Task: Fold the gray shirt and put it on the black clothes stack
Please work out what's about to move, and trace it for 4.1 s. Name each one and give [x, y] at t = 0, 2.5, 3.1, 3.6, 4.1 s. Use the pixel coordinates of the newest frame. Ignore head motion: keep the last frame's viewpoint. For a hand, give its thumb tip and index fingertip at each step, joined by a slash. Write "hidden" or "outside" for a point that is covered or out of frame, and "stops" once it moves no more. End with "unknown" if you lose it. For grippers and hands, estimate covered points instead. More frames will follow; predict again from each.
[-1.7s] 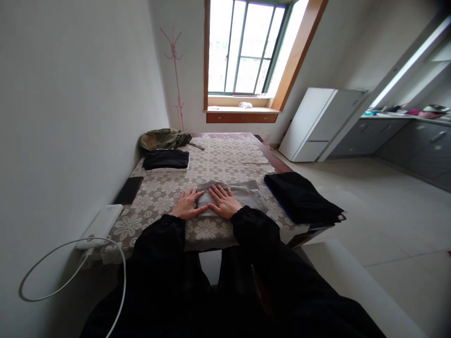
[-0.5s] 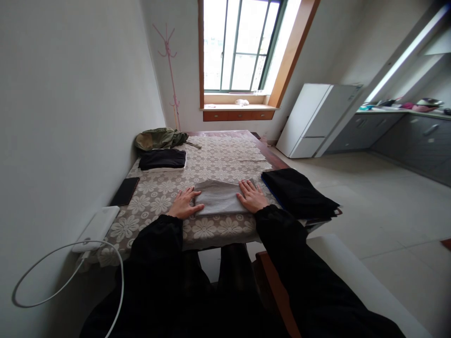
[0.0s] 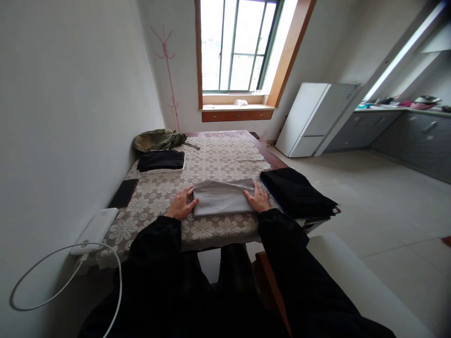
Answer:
gray shirt: [223, 197] [237, 241] [303, 152] [300, 182] [308, 189]
left hand: [198, 200]/[194, 187] [196, 226]/[204, 213] [204, 211]/[206, 206] stops
right hand: [245, 191]/[253, 182] [278, 248]/[267, 229] [320, 147]/[324, 146] [316, 194]/[319, 189] [325, 201]/[325, 196]

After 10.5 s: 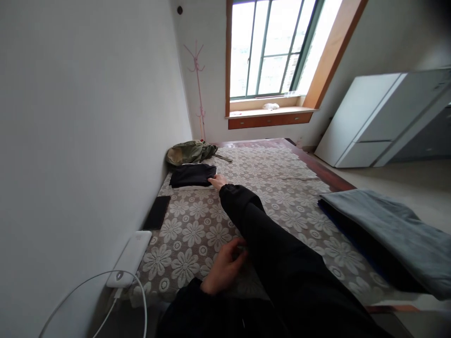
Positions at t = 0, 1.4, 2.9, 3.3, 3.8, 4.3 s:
black printed T-shirt: [193, 175] [261, 263] [253, 204] [244, 211] [251, 210] [254, 244]
left hand: [251, 256]/[253, 247] [230, 268]/[238, 253] [188, 198]/[179, 187] [193, 205]/[187, 194] [187, 200]/[185, 196] [181, 237]/[180, 236]
right hand: [205, 176]/[209, 181] [255, 282]/[247, 257] [321, 196]/[319, 188] [298, 202]/[298, 198] [319, 207]/[315, 204] [336, 244]/[331, 248]

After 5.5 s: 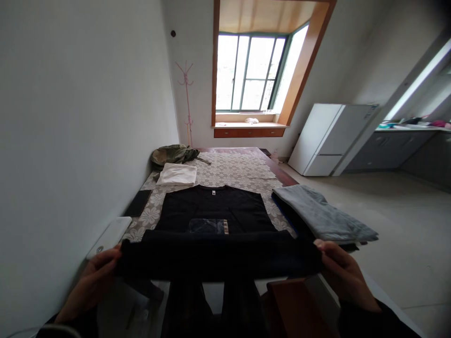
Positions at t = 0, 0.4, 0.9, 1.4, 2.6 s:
black printed T-shirt: [216, 230] [214, 246] [214, 240] [213, 238] [213, 234]
left hand: [117, 261]/[118, 254] [147, 271]/[153, 265] [170, 194]/[170, 191] [183, 192]/[180, 192] [184, 195]/[184, 192]
right hand: [318, 255]/[314, 249] [282, 265]/[271, 255] [251, 193]/[252, 189] [246, 190]/[246, 191] [241, 196]/[243, 189]

